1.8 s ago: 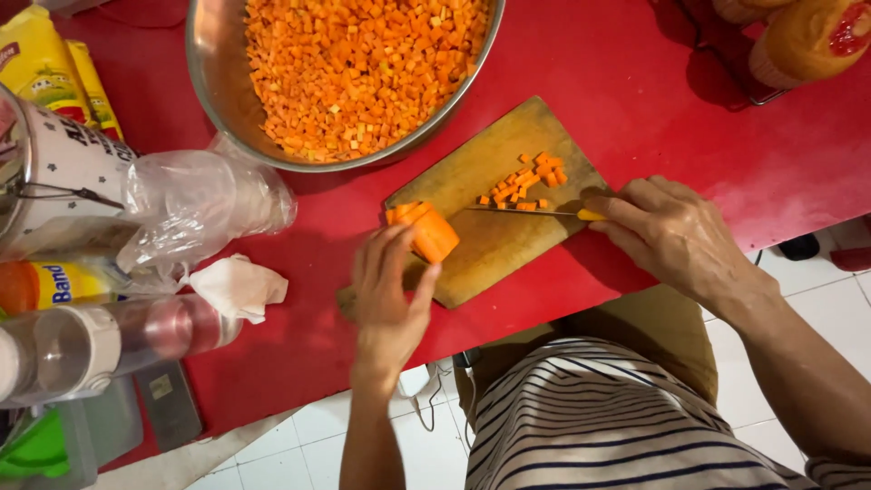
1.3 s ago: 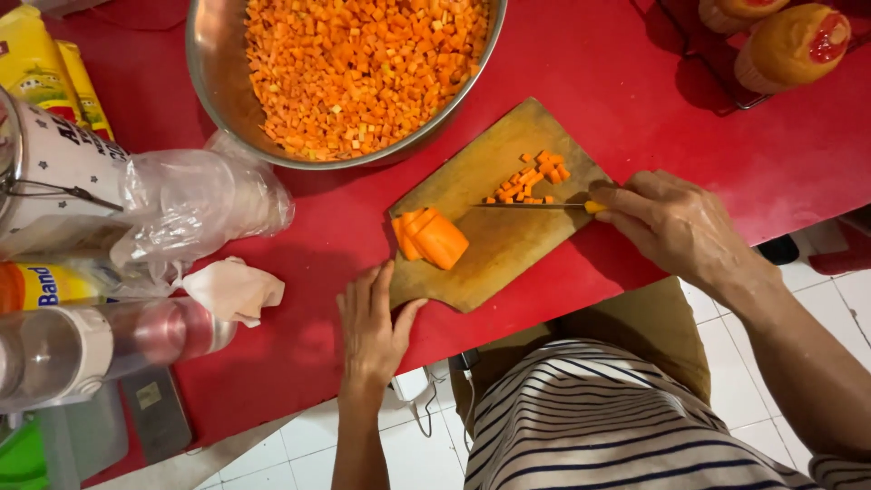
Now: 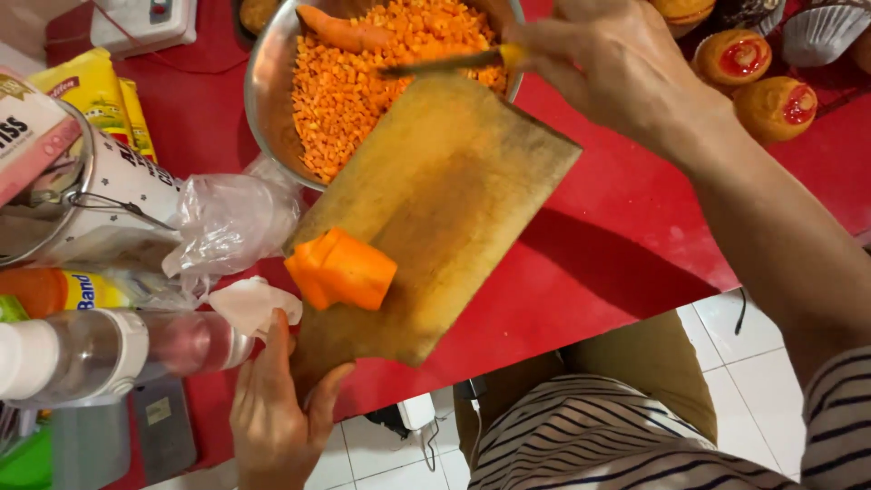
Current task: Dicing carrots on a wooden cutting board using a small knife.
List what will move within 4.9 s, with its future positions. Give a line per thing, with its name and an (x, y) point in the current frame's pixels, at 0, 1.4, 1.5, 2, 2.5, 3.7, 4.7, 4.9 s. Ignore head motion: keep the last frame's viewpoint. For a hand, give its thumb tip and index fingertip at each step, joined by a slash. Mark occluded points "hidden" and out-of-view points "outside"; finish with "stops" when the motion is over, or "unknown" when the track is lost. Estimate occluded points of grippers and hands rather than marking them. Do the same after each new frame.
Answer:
small yellow-handled knife: (474, 60) (559, 189) (555, 190) (553, 189) (558, 188) (559, 225) (543, 247) (543, 247)
wooden cutting board: (425, 225) (486, 231) (488, 233) (500, 216) stops
stack of carrot slices: (340, 271) (340, 271) (340, 271) (340, 271) (454, 238) (423, 236) stops
left hand: (350, 368)/(273, 326) (415, 311)/(381, 269) (415, 309)/(383, 268) (422, 282)/(402, 246) (469, 264)/(443, 219) (540, 245)/(510, 206) (526, 245)/(524, 206) (527, 244)/(524, 206)
right hand: (523, 54)/(512, 30) (593, 198)/(603, 190) (587, 198)/(596, 190) (587, 198)/(590, 189) (588, 198)/(593, 187) (594, 263)/(591, 250) (593, 297)/(559, 251) (593, 295)/(559, 251)

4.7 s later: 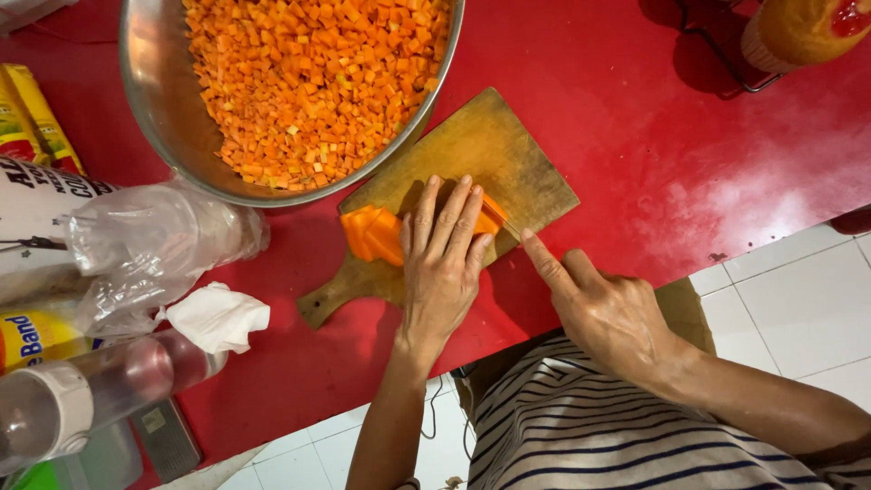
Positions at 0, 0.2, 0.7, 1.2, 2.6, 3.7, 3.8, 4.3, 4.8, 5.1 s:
left hand: (490, 234)/(482, 189) (490, 233)/(483, 188) (491, 227)/(479, 184) (496, 229)/(481, 177) (487, 232)/(470, 185) (479, 238)/(467, 193) (478, 239)/(466, 194) (480, 234)/(463, 192) (480, 233)/(462, 195) (481, 230)/(465, 188)
right hand: (572, 282)/(529, 235) (572, 280)/(529, 235) (594, 282)/(527, 233) (556, 260)/(535, 208) (577, 278)/(520, 234) (558, 285)/(521, 245) (558, 284)/(518, 244) (553, 281)/(511, 242) (552, 279)/(512, 237) (541, 269)/(517, 229)

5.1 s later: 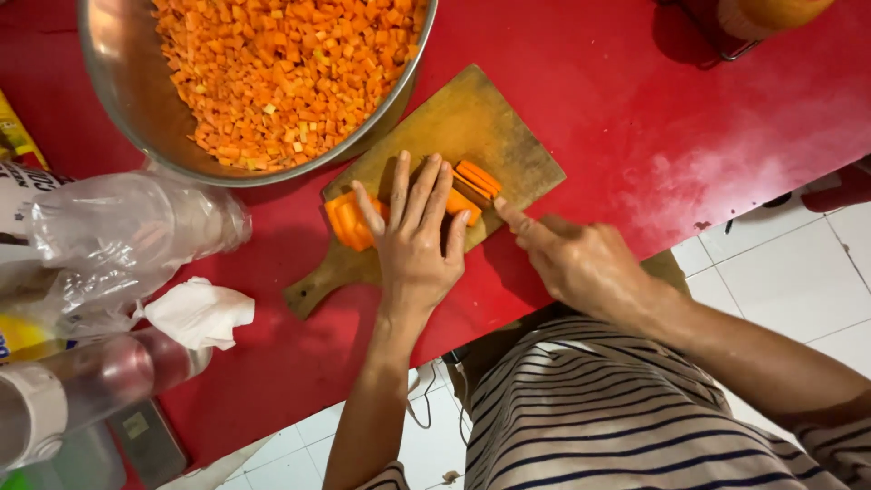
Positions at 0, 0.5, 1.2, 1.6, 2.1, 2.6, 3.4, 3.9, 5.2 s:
small yellow-handled knife: (491, 199) (484, 220) (481, 217) (481, 215) (485, 208) (480, 222) (477, 221) (482, 200) (489, 185)
left hand: (468, 208)/(450, 165) (460, 216)/(442, 178) (470, 213)/(443, 177) (468, 214)/(439, 179) (471, 213)/(445, 177) (460, 215)/(432, 183) (459, 215)/(434, 185) (446, 226)/(436, 194) (463, 227)/(445, 201)
right hand: (529, 245)/(504, 206) (544, 258)/(498, 220) (534, 258)/(494, 220) (543, 258)/(493, 216) (539, 251)/(498, 208) (538, 260)/(497, 223) (534, 258)/(490, 225) (532, 245)/(505, 208) (551, 228)/(510, 193)

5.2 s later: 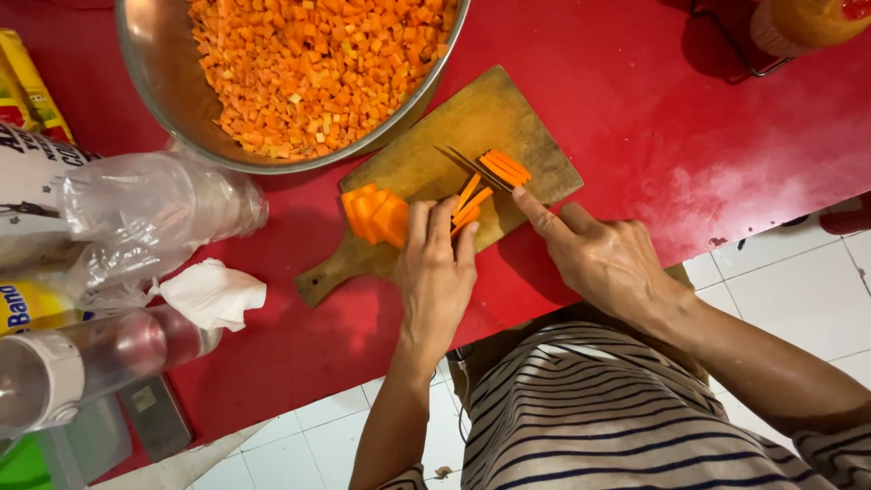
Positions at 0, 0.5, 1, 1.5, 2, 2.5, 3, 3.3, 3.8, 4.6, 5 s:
small yellow-handled knife: (504, 185) (500, 200) (499, 214) (486, 209) (489, 216) (476, 201) (483, 223) (480, 222) (475, 211) (466, 215) (468, 225)
carrot piece cut into sticks and cubes: (468, 206) (467, 202) (473, 199) (469, 194) (471, 205) (463, 207) (466, 208) (464, 208) (458, 211) (451, 215) (452, 215)
left hand: (475, 226)/(459, 199) (478, 213)/(466, 196) (476, 214)/(470, 197) (475, 213)/(466, 199) (467, 221)/(459, 202) (468, 225)/(458, 207) (466, 228)/(456, 214) (465, 227)/(456, 208) (458, 231)/(448, 214) (461, 229)/(443, 207) (456, 232)/(442, 221)
right hand: (563, 232)/(524, 195) (550, 250)/(521, 213) (561, 264)/(518, 218) (546, 254)/(503, 216) (557, 264)/(510, 224) (538, 250)/(495, 205) (550, 272)/(502, 229) (537, 267)/(494, 229) (535, 257)/(498, 219) (531, 258)/(486, 217) (531, 268)/(491, 230)

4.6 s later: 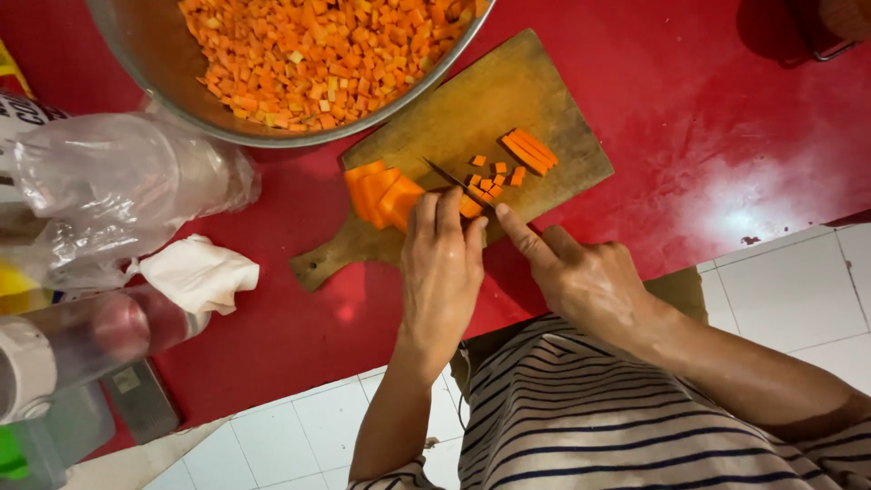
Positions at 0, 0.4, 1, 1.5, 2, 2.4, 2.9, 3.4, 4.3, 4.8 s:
small yellow-handled knife: (485, 203) (488, 215) (482, 217) (504, 200) (492, 234) (533, 185) (533, 169) (527, 180) (516, 175) (507, 188)
carrot piece cut into sticks and cubes: (470, 204) (469, 203) (470, 201) (500, 174) (516, 156) (528, 142) stops
bunch of carrot sticks: (529, 151) (529, 151) (529, 151) (529, 151) (514, 158) (502, 163) (487, 168) stops
left hand: (479, 219)/(460, 194) (472, 222)/(458, 209) (469, 220)/(459, 211) (467, 184)/(471, 158) (528, 167)/(545, 150) (495, 110)/(499, 84) (504, 185)/(476, 142) (490, 183)/(481, 164) (481, 195)/(473, 175) (480, 198)/(476, 175)
right hand: (553, 253)/(507, 207) (556, 266)/(514, 223) (543, 266)/(499, 216) (563, 256)/(534, 220) (545, 274)/(506, 231) (586, 251)/(550, 193) (582, 231)/(553, 184) (593, 241)/(551, 186) (570, 227)/(536, 177) (566, 248)/(529, 198)

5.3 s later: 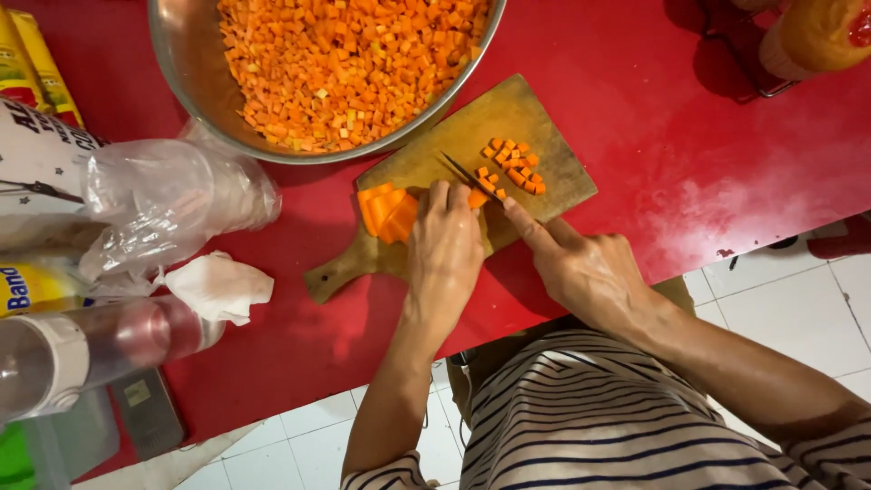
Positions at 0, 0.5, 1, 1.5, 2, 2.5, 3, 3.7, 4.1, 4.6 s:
small yellow-handled knife: (495, 197) (491, 210) (494, 202) (486, 206) (487, 212) (477, 206) (512, 207) (557, 205) (580, 242) outside
wooden cutting board: (474, 177) (474, 177) (474, 177) (474, 177) (474, 177) (474, 177) (471, 185) (483, 210) (492, 253) (358, 225)
carrot piece cut into sticks and cubes: (516, 163) (516, 163) (516, 163) (516, 163) (516, 163) (516, 163) (516, 163) (525, 175) (535, 217) hidden
bunch of carrot sticks: (478, 197) (479, 196) (470, 202) (471, 200) (466, 206) (463, 208) (465, 207) hidden hidden hidden
left hand: (473, 213)/(467, 194) (475, 214)/(464, 199) (465, 218)/(461, 205) (470, 217)/(461, 202) (464, 226)/(459, 213) (464, 217)/(461, 206) (368, 284)/(346, 235) (418, 328)/(380, 290) (415, 405)/(362, 358) (304, 433)/(194, 419)
right hand: (552, 247)/(513, 200) (547, 262)/(504, 215) (552, 256)/(513, 209) (541, 255)/(501, 210) (549, 262)/(514, 226) (531, 250)/(501, 214) (559, 236)/(571, 230) (603, 214)/(603, 200) (642, 249)/(630, 221) outside

